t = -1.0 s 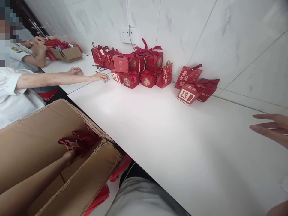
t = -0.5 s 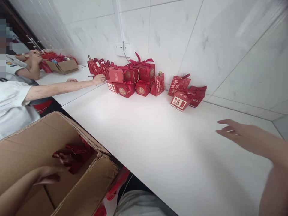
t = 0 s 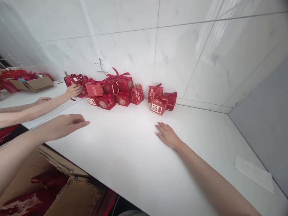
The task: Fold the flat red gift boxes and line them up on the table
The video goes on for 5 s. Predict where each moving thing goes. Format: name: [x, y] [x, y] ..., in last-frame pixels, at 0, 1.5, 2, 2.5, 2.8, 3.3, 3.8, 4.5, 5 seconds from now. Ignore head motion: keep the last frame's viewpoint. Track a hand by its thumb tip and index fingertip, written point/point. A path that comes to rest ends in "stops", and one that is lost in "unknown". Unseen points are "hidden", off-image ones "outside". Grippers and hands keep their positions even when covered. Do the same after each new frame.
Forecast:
red floral gift box with gold loop: [138, 95] [137, 93] [168, 113] [163, 116] [166, 120] [167, 120] [168, 121] [167, 115] [167, 115]
left hand: [96, 125]/[91, 124] [134, 95]/[134, 96] [161, 113]/[161, 108] [154, 110]/[159, 111] [159, 114]/[162, 114] [159, 115]/[161, 114] [159, 114]/[162, 113] [158, 112]/[161, 111] [158, 112]/[162, 110]
right hand: [157, 133]/[156, 126] [157, 129]/[155, 123] [179, 115]/[176, 111] [174, 115]/[169, 114] [166, 120]/[166, 111] [172, 117]/[172, 108] [178, 115]/[180, 110] [173, 116]/[174, 111] [174, 115]/[171, 114]

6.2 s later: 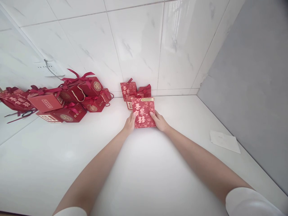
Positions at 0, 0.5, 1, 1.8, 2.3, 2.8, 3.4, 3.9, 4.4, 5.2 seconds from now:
left hand: [135, 113]/[139, 110] [135, 113]/[139, 110] [135, 113]/[139, 109] [135, 113]/[146, 116] [141, 117]/[141, 111] [142, 120]/[143, 111] [140, 117]/[142, 114] [140, 117]/[139, 117] [138, 117]/[141, 118] [135, 113]/[136, 115]
right hand: [150, 112]/[148, 111] [150, 112]/[148, 111] [150, 112]/[148, 110] [158, 108]/[150, 108] [155, 111]/[154, 101] [151, 114]/[148, 105] [155, 108]/[148, 110] [154, 109]/[151, 108] [154, 111]/[151, 109] [152, 111]/[149, 110]

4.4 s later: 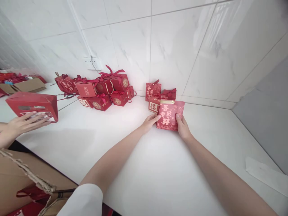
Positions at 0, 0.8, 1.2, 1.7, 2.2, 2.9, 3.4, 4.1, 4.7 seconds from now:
red floral gift box with gold loop: [170, 116] [166, 113] [164, 112] [159, 116] [158, 116] [158, 117] [157, 117] [154, 120] [157, 124]
left hand: [160, 116]/[162, 118] [157, 112]/[158, 114] [155, 111]/[152, 106] [153, 103]/[154, 98] [149, 104]/[152, 101] [148, 107]/[149, 105] [151, 107]/[150, 107] [154, 111]/[154, 107] [157, 115]/[158, 114]
right hand: [178, 114]/[174, 111] [175, 114]/[171, 112] [173, 114]/[169, 111] [168, 118]/[164, 112] [167, 119]/[164, 112] [167, 119]/[163, 113] [167, 119]/[163, 113] [163, 122]/[160, 115] [164, 124]/[171, 111]

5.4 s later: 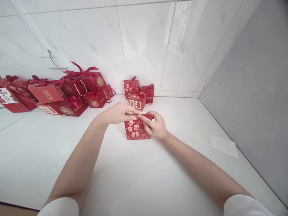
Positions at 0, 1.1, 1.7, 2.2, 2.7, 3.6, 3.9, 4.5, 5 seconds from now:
red floral gift box with gold loop: [138, 127] [138, 125] [144, 113] [145, 111] [153, 116] [152, 117] [153, 112] [148, 112] [146, 114]
right hand: [146, 121]/[138, 116] [145, 123]/[152, 106] [152, 110]/[148, 110] [154, 109]/[149, 111] [159, 106]/[155, 104] [158, 106]/[153, 111] [170, 104]/[163, 107] [153, 114]/[149, 104] [158, 107]/[150, 103]

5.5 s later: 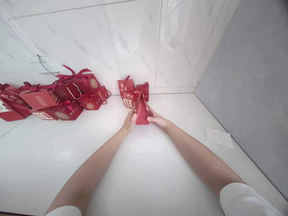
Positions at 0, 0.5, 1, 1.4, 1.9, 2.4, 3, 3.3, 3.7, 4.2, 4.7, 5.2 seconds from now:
red floral gift box with gold loop: [142, 111] [140, 109] [147, 109] [145, 109] [145, 108] [145, 109] [147, 105] [147, 108] [149, 111] [149, 109] [144, 107] [144, 107]
left hand: [135, 114]/[139, 115] [133, 114]/[138, 114] [141, 118]/[139, 107] [140, 116]/[138, 107] [145, 120]/[134, 106] [142, 118]/[133, 104] [137, 111]/[133, 106] [134, 107]/[141, 112] [137, 109]/[143, 122] [139, 115]/[144, 121] [136, 110]/[137, 111] [137, 111]/[137, 113]
right hand: [147, 117]/[145, 102] [145, 113]/[145, 104] [159, 101]/[144, 111] [157, 102]/[144, 110] [153, 107]/[143, 112] [157, 102]/[145, 106] [153, 105]/[146, 105] [158, 102]/[148, 102] [159, 100]/[148, 103] [157, 102]/[148, 104] [153, 105]/[148, 102] [153, 104]/[147, 105]

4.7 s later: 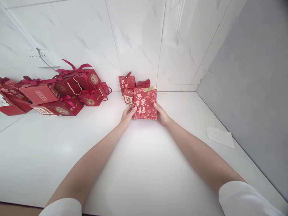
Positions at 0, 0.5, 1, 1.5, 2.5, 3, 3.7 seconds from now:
red floral gift box with gold loop: [145, 104] [145, 104] [145, 105] [145, 105] [137, 111] [139, 113] [134, 113]
left hand: [137, 107]/[137, 108] [138, 108]/[137, 110] [138, 108]/[139, 111] [138, 108]/[139, 111] [127, 105]/[132, 104] [128, 106]/[135, 108] [126, 89]/[126, 96]
right hand: [154, 103]/[149, 100] [154, 101]/[148, 102] [154, 102]/[147, 103] [153, 102]/[147, 103] [146, 111]/[152, 95] [145, 114]/[149, 99] [149, 109]/[145, 117]

